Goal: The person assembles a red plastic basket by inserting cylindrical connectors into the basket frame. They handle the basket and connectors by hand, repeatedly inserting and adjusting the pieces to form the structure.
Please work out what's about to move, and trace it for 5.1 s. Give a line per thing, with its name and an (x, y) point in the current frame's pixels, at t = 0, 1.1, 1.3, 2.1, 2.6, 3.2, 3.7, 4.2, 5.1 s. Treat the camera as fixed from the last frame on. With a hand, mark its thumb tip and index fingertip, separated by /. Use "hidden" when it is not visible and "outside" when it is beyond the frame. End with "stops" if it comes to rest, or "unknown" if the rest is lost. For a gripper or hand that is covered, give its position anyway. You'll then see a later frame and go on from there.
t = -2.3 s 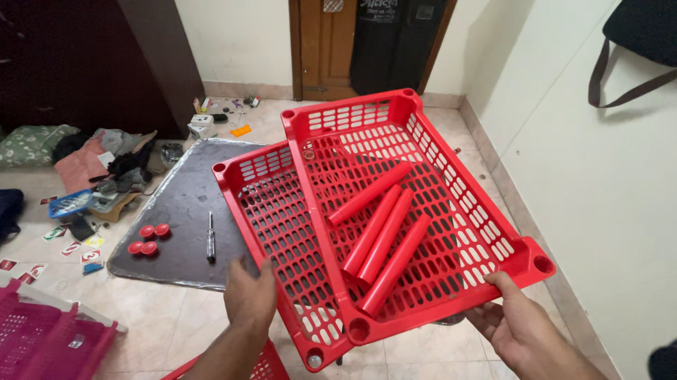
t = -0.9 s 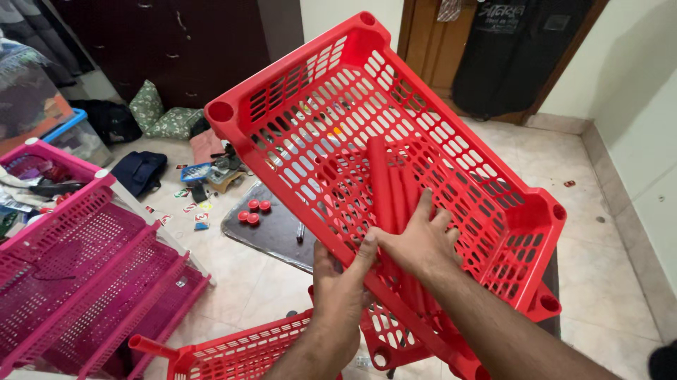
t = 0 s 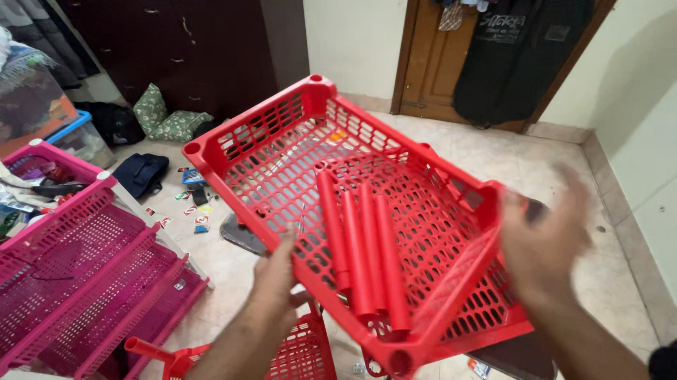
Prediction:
red plastic basket tray: (344, 216) (348, 232) (354, 232) (354, 250) (392, 236) (418, 248) (474, 250) (460, 246) (550, 224)
red plastic basket tray: (455, 285) (524, 222) (533, 224) (578, 230) (510, 274) (423, 241) (405, 237) (405, 237) (399, 242)
left hand: (289, 228)/(302, 240) (269, 230)/(290, 247) (275, 228)/(295, 245) (279, 240)/(295, 255) (299, 214)/(324, 234) (330, 220)/(347, 243) (385, 213)/(396, 236) (393, 214)/(394, 231) (349, 290)/(344, 297)
right hand: (512, 203)/(561, 181) (570, 305)/(562, 306) (576, 311)/(564, 312) (635, 324)/(620, 329) (525, 321)/(505, 324) (535, 315)/(504, 330) (663, 321)/(584, 291) (554, 330)/(574, 322) (635, 326)/(640, 309)

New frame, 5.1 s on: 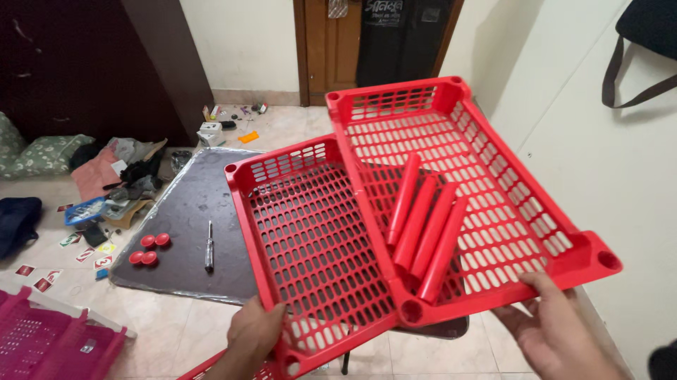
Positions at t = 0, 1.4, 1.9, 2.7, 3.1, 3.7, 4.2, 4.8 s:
red plastic basket tray: (455, 195) (426, 217) stops
red plastic basket tray: (317, 248) (268, 255) stops
red plastic connector tube: hidden hidden outside outside outside outside outside (163, 354)
left hand: (282, 304)/(278, 311) (167, 314)/(151, 318) outside outside outside outside outside (107, 364)/(112, 360)
right hand: (527, 276)/(529, 260) (512, 295)/(496, 303) outside outside outside outside outside (204, 360)/(203, 333)

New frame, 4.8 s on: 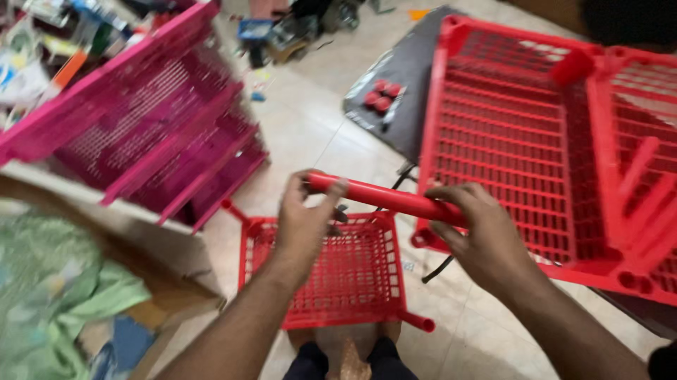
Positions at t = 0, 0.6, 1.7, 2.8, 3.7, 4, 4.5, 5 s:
red plastic connector tube: (386, 198) (518, 223) hidden hidden hidden hidden hidden hidden
left hand: (342, 183)/(327, 178) (480, 213)/(472, 191) (349, 287)/(346, 290) (312, 273)/(316, 276) (228, 292)/(235, 291) (218, 281)/(226, 283) (243, 237)/(249, 247) (265, 210)/(268, 217)
right hand: (431, 226)/(432, 198) (570, 239)/(558, 216) (410, 300)/(425, 290) (420, 306)/(445, 291) (355, 300)/(378, 288) (329, 290)/(347, 286) (326, 266)/(338, 268) (314, 270)/(329, 274)

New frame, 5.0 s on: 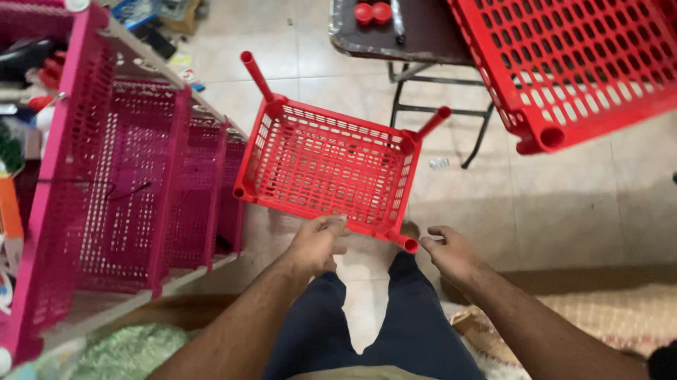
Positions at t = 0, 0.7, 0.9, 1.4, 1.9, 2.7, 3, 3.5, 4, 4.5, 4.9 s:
red plastic basket rack base: (330, 171) (330, 171) (330, 171) (330, 171) (330, 171) (317, 187) (317, 190) (315, 200) stops
red plastic connector tube: (403, 242) (403, 242) (403, 242) (389, 235) (377, 239) (370, 263) (374, 263) (371, 240) (443, 183) (549, 105) (541, 57)
left hand: (344, 217)/(343, 218) (326, 212)/(327, 216) (325, 212)/(326, 218) (333, 214)/(332, 225) (334, 217)/(331, 228) (324, 220)/(321, 230) (324, 223)/(321, 228) (330, 213)/(317, 199) (382, 145)/(386, 160) (472, 99)/(466, 103) (492, 71)/(484, 71)
right hand: (422, 239)/(430, 231) (379, 250)/(395, 255) (380, 246)/(389, 254) (388, 235)/(392, 237) (386, 223)/(372, 235) (367, 270)/(374, 278) (372, 284)/(374, 282) (401, 256)/(401, 266) (538, 198)/(516, 209) (673, 125)/(659, 128) (604, 181)/(574, 172)

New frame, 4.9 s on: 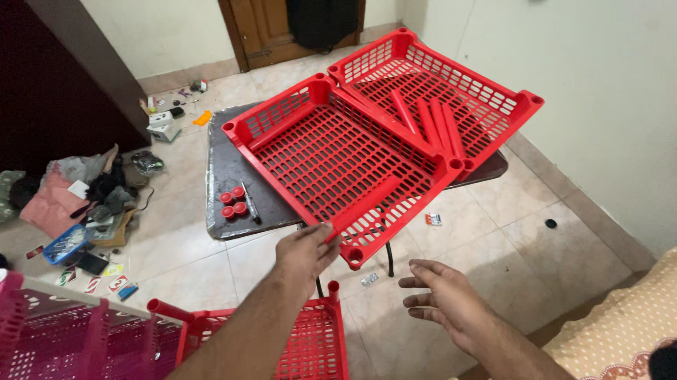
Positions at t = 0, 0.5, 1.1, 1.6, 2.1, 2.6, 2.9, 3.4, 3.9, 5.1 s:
red plastic basket rack base: (291, 343) (291, 343) (291, 343) (291, 343) (291, 343) (291, 343) (291, 343) outside outside outside
red plastic connector tube: (362, 206) (300, 158) stops
red plastic connector tube: (333, 291) (333, 291) (333, 291) (333, 291) (333, 291) (332, 299) (341, 311) outside outside outside
left hand: (327, 228)/(328, 227) (309, 226)/(307, 220) (241, 323)/(248, 324) (223, 356)/(234, 355) (209, 377)/(224, 378) outside outside outside outside (286, 365)/(269, 357)
right hand: (418, 268)/(409, 266) (418, 280)/(408, 278) (360, 313)/(364, 309) (338, 318)/(356, 288) (325, 304)/(335, 274) (319, 306)/(333, 291) (337, 314)/(348, 302) outside outside outside

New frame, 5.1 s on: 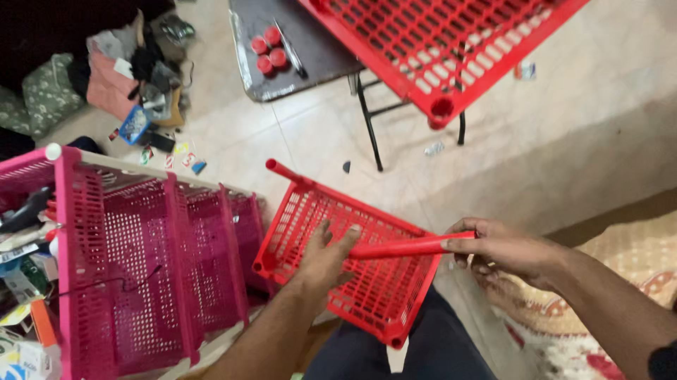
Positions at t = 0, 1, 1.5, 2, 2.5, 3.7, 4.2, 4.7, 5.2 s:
red plastic basket tray: (444, 37) (444, 37) (444, 37) outside outside outside outside hidden hidden
red plastic connector tube: (413, 247) (442, 43) outside outside outside outside hidden hidden hidden
red plastic connector tube: (284, 172) (284, 172) (284, 172) (284, 172) (284, 172) (284, 172) (284, 172) (276, 182) (302, 175)
left hand: (351, 232)/(332, 223) (329, 172)/(334, 167) (289, 133)/(295, 134) outside outside (223, 262)/(249, 255) (208, 251)/(236, 247) (215, 254)/(243, 249) (217, 255)/(243, 251)
right hand: (447, 244)/(449, 249) outside/(509, 21) outside (452, 32)/(435, 48) (472, 27)/(458, 44) (266, 186)/(272, 181) (246, 187)/(252, 158) (236, 187)/(254, 172) (275, 186)/(290, 173)

